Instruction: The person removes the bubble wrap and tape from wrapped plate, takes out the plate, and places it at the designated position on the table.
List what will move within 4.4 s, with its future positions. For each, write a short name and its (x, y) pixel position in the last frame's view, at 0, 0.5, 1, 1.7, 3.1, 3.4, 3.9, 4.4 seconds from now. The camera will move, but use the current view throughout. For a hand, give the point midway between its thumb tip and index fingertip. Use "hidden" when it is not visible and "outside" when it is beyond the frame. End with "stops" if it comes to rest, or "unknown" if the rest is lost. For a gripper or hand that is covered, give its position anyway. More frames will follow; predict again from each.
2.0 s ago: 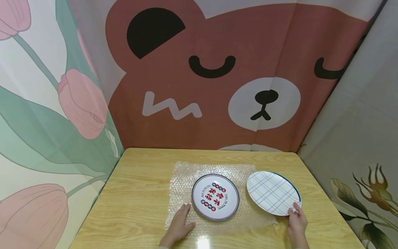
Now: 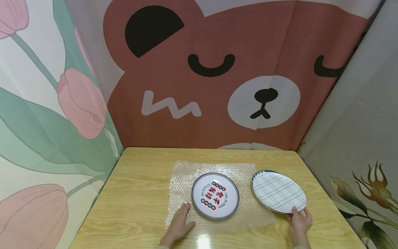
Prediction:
right hand: (302, 209) (302, 209) (299, 210) (300, 211) (286, 200) (282, 198) (274, 198) (268, 195)

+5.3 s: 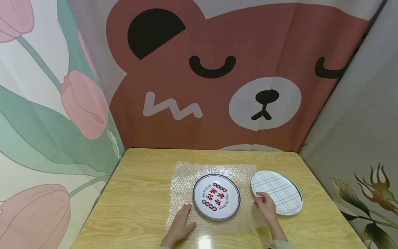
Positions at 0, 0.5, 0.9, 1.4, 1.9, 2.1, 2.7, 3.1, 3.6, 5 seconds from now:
right hand: (259, 197) (254, 198) (251, 199) (247, 200) (244, 201) (243, 200) (241, 201) stops

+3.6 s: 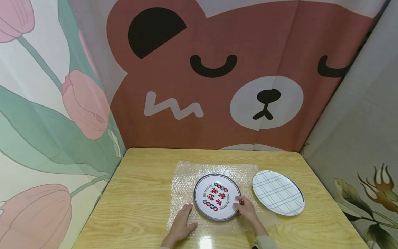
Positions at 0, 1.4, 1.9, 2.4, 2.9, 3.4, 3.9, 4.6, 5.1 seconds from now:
white plate with red characters and blue rim: (218, 197) (218, 197) (218, 197) (221, 196) (226, 194) (232, 191) (237, 190) (241, 189) (244, 189)
right hand: (237, 203) (240, 202) (240, 202) (243, 201) (249, 199) (254, 198) (260, 198) (263, 198) (266, 198)

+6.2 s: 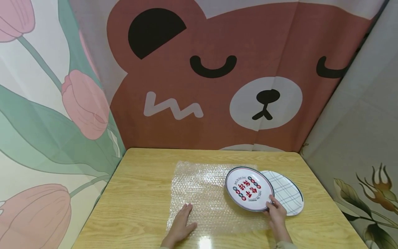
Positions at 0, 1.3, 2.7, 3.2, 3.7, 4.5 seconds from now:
white plate with red characters and blue rim: (249, 189) (260, 190) (273, 192) (276, 192) stops
right hand: (272, 200) (281, 202) (290, 206) (294, 206) (298, 208) (299, 208)

